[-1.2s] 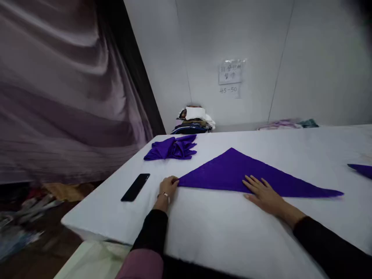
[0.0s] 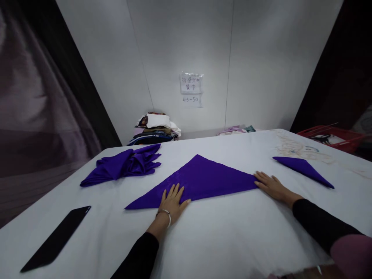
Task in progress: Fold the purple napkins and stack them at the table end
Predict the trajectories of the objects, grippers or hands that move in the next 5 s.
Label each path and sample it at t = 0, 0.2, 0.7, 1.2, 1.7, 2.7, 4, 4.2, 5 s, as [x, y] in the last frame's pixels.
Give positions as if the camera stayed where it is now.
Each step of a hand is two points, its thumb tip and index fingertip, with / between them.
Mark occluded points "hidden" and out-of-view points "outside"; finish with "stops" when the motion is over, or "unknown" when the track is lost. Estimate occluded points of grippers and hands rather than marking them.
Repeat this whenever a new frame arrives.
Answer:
right hand: [256, 183]/[253, 175] [241, 177]/[239, 169] [224, 170]/[224, 162] [195, 161]/[198, 156] [193, 168]/[194, 159] [251, 188]/[248, 176] [206, 208]/[201, 192] stops

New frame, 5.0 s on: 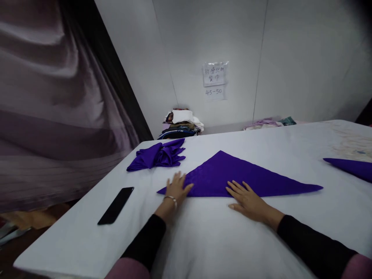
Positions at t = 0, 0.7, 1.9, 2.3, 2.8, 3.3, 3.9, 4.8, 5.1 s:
purple cloth napkin: [228, 177] [228, 177] [223, 175] [223, 175] [207, 181] [206, 182] [202, 181] stops
left hand: [191, 185]/[185, 175] [168, 193]/[163, 186] [224, 196]/[225, 190] [233, 193]/[232, 185] [234, 173]/[233, 172] [187, 178]/[186, 180] [171, 185]/[171, 186] [164, 187]/[166, 187] [165, 189]/[166, 189]
right hand: [230, 206]/[225, 188] [230, 206]/[225, 188] [315, 189]/[300, 184] [299, 164]/[286, 159] [225, 172]/[216, 170] [226, 194]/[221, 179] [222, 202]/[218, 187] [223, 200]/[218, 190] [223, 200]/[218, 192]

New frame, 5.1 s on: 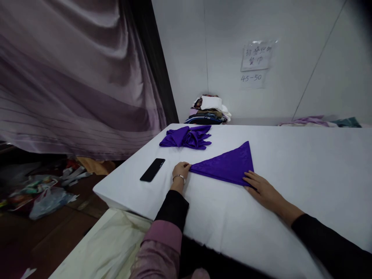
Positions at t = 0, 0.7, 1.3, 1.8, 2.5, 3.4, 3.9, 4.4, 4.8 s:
purple cloth napkin: [228, 166] [228, 166] [229, 165] [231, 173] [231, 179] [262, 178] stops
left hand: [190, 165]/[191, 166] [189, 166]/[188, 167] [187, 164]/[186, 167] [186, 162]/[185, 161] [186, 161]/[184, 160] [217, 147]/[216, 146] [229, 155]/[225, 160] [224, 156]/[221, 158] [240, 163]/[234, 155]
right hand: [246, 187]/[241, 179] [247, 187]/[242, 178] [248, 179]/[248, 170] [249, 192]/[242, 179] [258, 157]/[263, 148] [288, 184]/[282, 171] [242, 193]/[236, 178] [241, 198]/[234, 182] [240, 198]/[234, 182]

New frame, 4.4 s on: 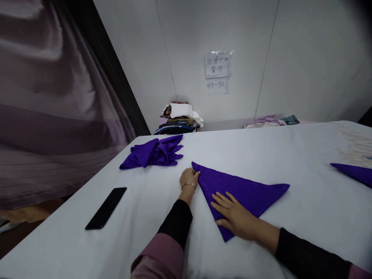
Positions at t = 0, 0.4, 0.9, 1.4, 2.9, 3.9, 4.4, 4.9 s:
left hand: [198, 171]/[195, 174] [214, 177]/[208, 168] [215, 177]/[204, 168] unknown
right hand: [217, 224]/[209, 204] [216, 224]/[209, 204] [245, 208]/[240, 187] [276, 180]/[276, 170] [218, 258]/[208, 216] [218, 254]/[207, 216] [218, 251]/[208, 213] [218, 249]/[208, 213]

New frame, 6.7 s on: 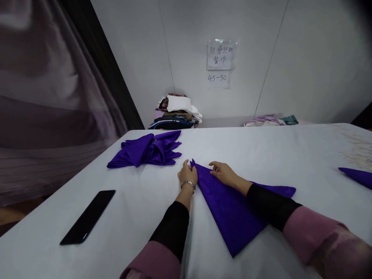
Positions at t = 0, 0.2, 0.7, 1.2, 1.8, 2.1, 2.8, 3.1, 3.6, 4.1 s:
purple cloth napkin: [236, 209] [236, 208] [236, 207] [238, 205] [242, 204] stops
left hand: [193, 167]/[188, 160] [193, 167]/[189, 160] [193, 167]/[189, 160] [193, 167]/[188, 160] [214, 175]/[207, 167] [218, 179]/[206, 167] unknown
right hand: [212, 172]/[209, 166] [213, 171]/[209, 167] [212, 173]/[211, 168] [208, 202]/[204, 182] [207, 202]/[203, 179] [230, 194]/[224, 176] outside/[213, 236] outside/[221, 254] outside/[219, 248] [244, 255]/[231, 209]

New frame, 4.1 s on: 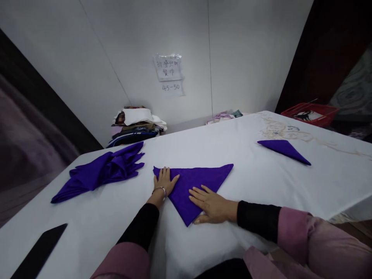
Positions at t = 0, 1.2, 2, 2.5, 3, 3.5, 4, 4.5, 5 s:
left hand: [178, 174]/[169, 167] [200, 195]/[187, 182] [173, 176]/[164, 172] [162, 165]/[154, 164] [164, 168]/[162, 165] [164, 169]/[157, 166] [191, 192]/[182, 181] [192, 194]/[182, 181] [194, 194]/[183, 181]
right hand: [196, 225]/[188, 197] [219, 175]/[218, 161] [184, 206]/[180, 188] [184, 207]/[180, 188] [184, 208]/[179, 188] [182, 207]/[180, 188] [183, 205]/[179, 186] [196, 198]/[193, 179] [221, 168]/[221, 160]

